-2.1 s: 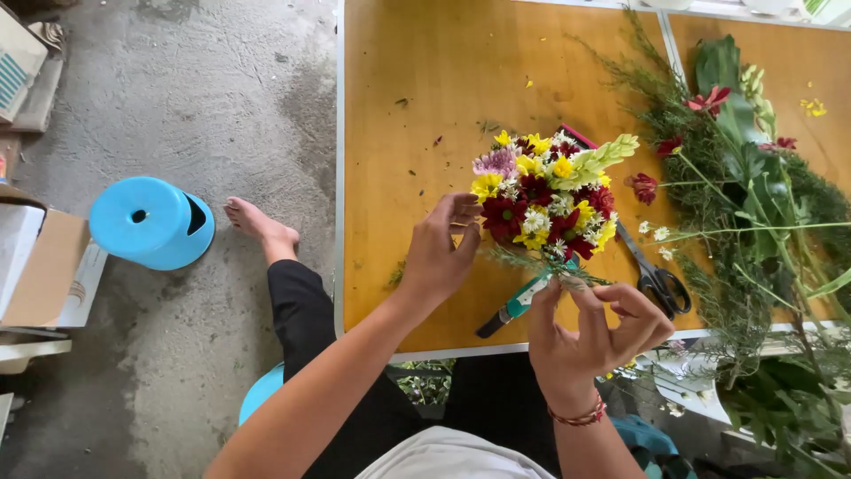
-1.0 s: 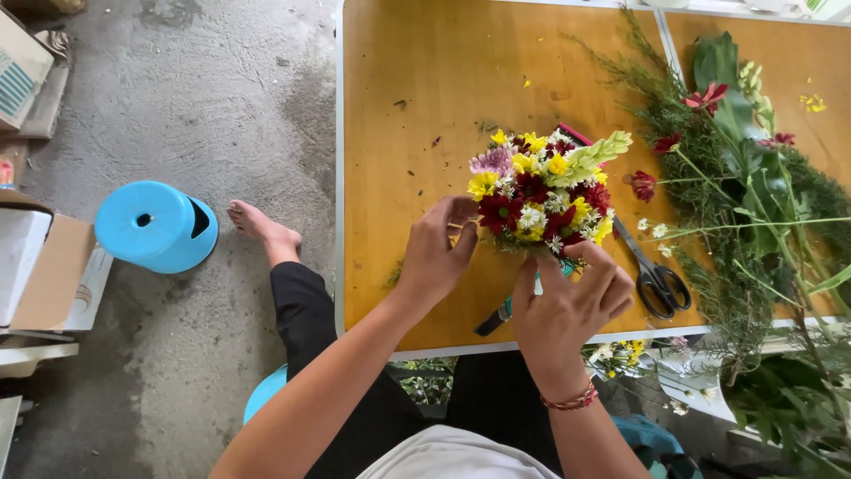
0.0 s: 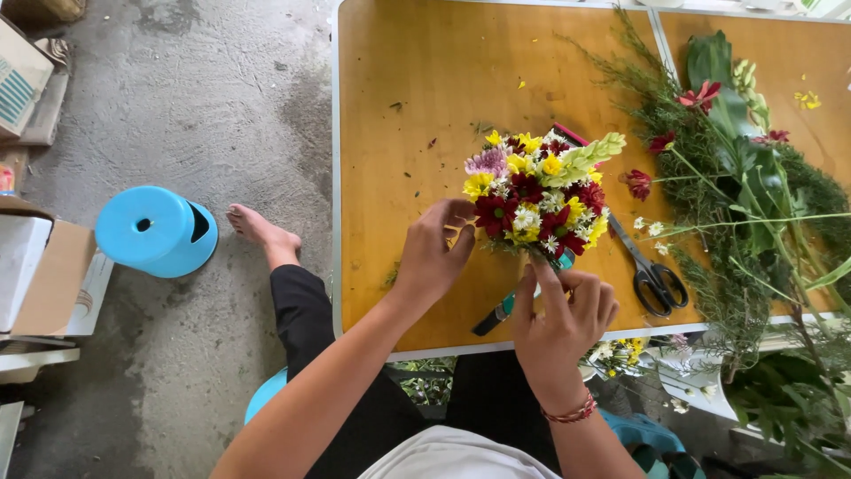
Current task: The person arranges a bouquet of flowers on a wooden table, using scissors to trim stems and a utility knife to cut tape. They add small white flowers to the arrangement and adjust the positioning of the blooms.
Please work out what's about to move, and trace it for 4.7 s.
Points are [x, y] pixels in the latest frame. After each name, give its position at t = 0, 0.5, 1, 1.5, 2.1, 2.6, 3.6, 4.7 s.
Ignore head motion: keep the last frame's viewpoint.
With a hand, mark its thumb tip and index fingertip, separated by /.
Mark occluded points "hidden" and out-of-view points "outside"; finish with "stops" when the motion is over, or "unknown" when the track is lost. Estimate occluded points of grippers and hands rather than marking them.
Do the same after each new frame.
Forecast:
left hand: [470, 228]/[476, 212] [471, 229]/[474, 213] [474, 231]/[476, 214] [489, 235]/[485, 215] [491, 236]/[485, 214] [493, 238]/[486, 214] [502, 239]/[487, 211] [488, 235]/[483, 223]
right hand: [533, 264]/[533, 258] [540, 253]/[534, 258] [544, 264]/[533, 256] [543, 259]/[538, 255] [543, 248]/[535, 252] [550, 246]/[544, 255] [547, 246]/[536, 263] [569, 281]/[597, 266]

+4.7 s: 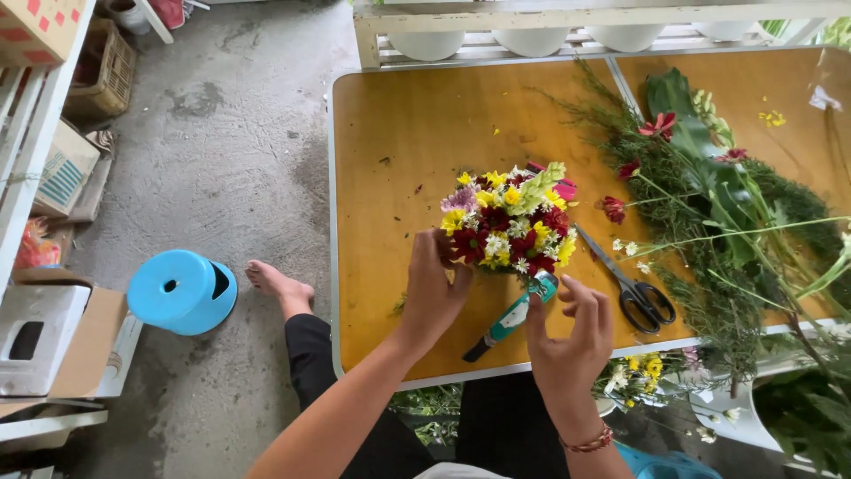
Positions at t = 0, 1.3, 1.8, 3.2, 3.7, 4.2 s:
black-handled scissors: [626, 285] [626, 285] [626, 285] [659, 324] [698, 332] [656, 302]
left hand: [464, 262]/[458, 251] [480, 410]/[472, 363] [498, 358]/[505, 342] [521, 337]/[507, 311] [531, 290]/[536, 303] [524, 297]/[525, 308]
right hand: [535, 296]/[559, 280] [543, 316]/[539, 304] [653, 339]/[599, 326] [677, 352]/[682, 350] [719, 358]/[704, 361] [660, 325]/[717, 328]

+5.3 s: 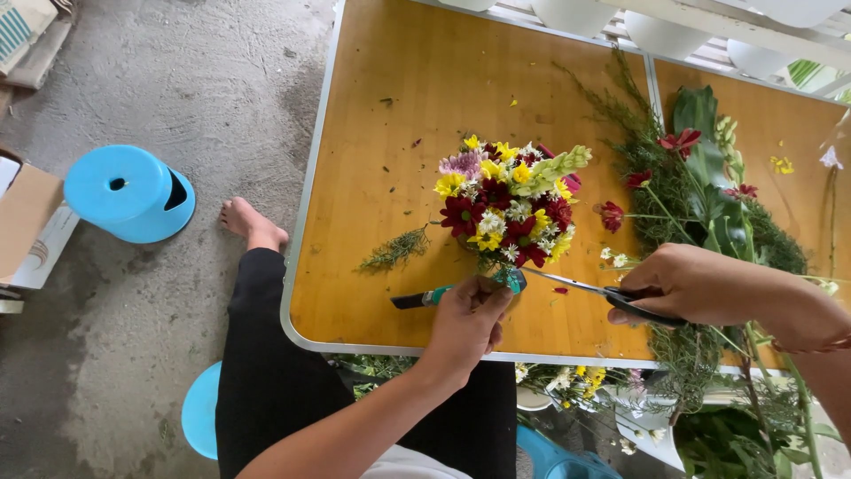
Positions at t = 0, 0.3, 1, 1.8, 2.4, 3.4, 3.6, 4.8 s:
black-handled scissors: [605, 293] [606, 290] [595, 288] [576, 348] [585, 346] [553, 304] [552, 301] [596, 352]
left hand: [508, 293]/[503, 303] [510, 291]/[504, 302] [510, 293]/[501, 305] [470, 385]/[463, 387] [446, 328]/[448, 320] [440, 315]/[441, 306] [439, 315]/[441, 306] [454, 317]/[456, 311]
right hand: [611, 321]/[646, 332] [616, 317]/[648, 328] [595, 317]/[639, 320] [589, 384]/[613, 383] [603, 375]/[601, 395] [538, 317]/[588, 326] [539, 312]/[588, 324] [571, 362]/[607, 345]

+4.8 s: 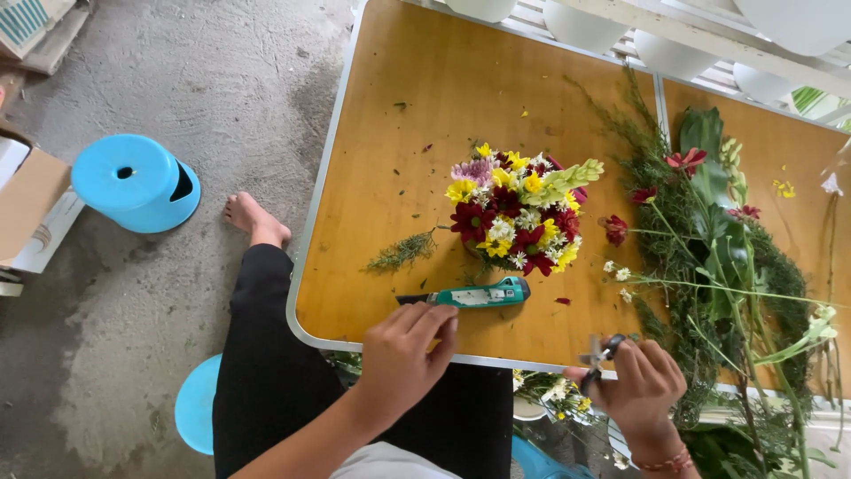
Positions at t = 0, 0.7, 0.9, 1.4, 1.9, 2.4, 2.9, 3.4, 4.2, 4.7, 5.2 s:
black-handled scissors: [594, 362] [592, 391] [569, 373] [552, 329] [545, 314] [540, 304] [546, 301] [543, 296] [538, 291] [550, 288] [533, 314]
left hand: [455, 319]/[458, 313] [511, 289]/[504, 309] [498, 316]/[482, 317] [490, 280]/[482, 280] [490, 277]/[480, 251] [491, 278]/[485, 265] [481, 291]/[475, 278] [467, 297]/[463, 287] [451, 301]/[452, 290] [450, 302]/[451, 292] [426, 302]/[429, 299]
right hand: [569, 371]/[604, 356] [554, 402]/[563, 396] [545, 390]/[561, 401] [535, 347]/[592, 352] [529, 327]/[583, 334] [528, 320]/[578, 330] [553, 320]/[586, 327] [533, 317]/[583, 310] [526, 307]/[581, 309] [544, 308]/[591, 307] [529, 332]/[582, 335]

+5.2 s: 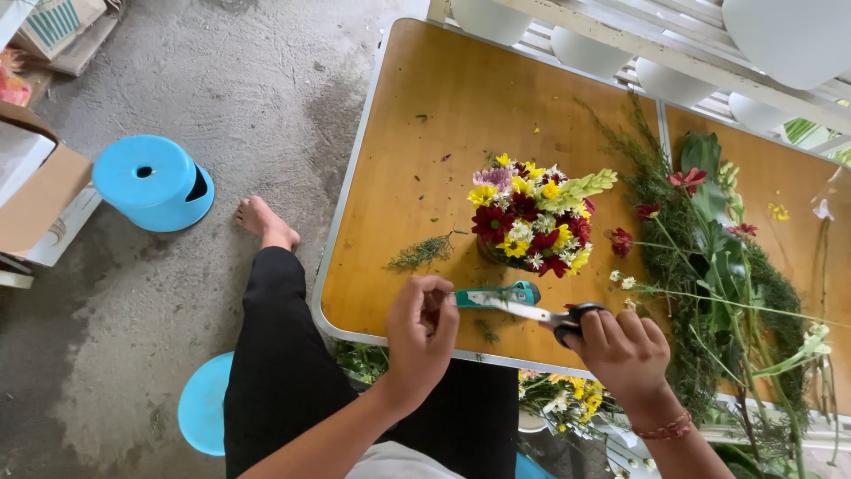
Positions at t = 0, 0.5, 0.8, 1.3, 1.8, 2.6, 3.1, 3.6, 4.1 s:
black-handled scissors: [548, 317] [500, 439] [479, 429] [465, 388] [456, 396] [453, 398] [456, 401] [503, 353] [472, 271]
left hand: [453, 298]/[455, 294] [512, 291]/[511, 261] [502, 280]/[492, 244] [515, 286]/[511, 266] [528, 277]/[523, 260] [538, 299]/[547, 287] [541, 308]/[554, 284] [405, 294]/[409, 285] [487, 356]/[499, 316]
right hand: [544, 333]/[595, 337] [491, 476]/[529, 459] [470, 459]/[499, 446] [458, 418]/[487, 383] [445, 417]/[455, 369] [447, 412]/[455, 374] [451, 412]/[461, 378] [505, 389]/[533, 351] [487, 310]/[510, 325]

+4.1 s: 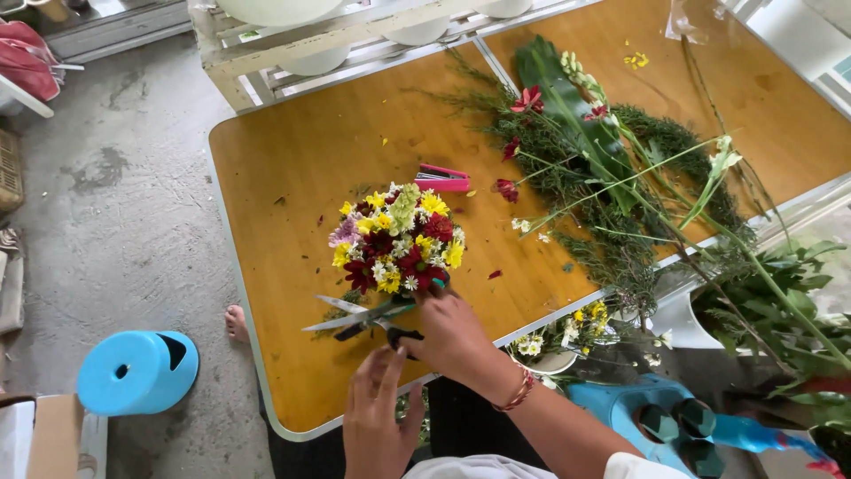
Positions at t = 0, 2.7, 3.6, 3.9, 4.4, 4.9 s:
black-handled scissors: [372, 317] [283, 243] stops
teal utility knife: [388, 309] [388, 309] [388, 309] [388, 309] [377, 312] [390, 414]
long stem with small white flowers: [620, 184] [725, 300] [481, 328] [459, 338] [362, 399] [401, 367]
left hand: [414, 384]/[401, 349] [368, 297]/[369, 285] [369, 387]/[371, 379] [365, 390]/[369, 385] [336, 425]/[336, 420] [334, 418]/[335, 410]
right hand: [399, 343]/[426, 342] [731, 396]/[706, 304] [411, 366]/[404, 358] [425, 341]/[414, 329] [393, 319]/[365, 299] [401, 417]/[403, 398]

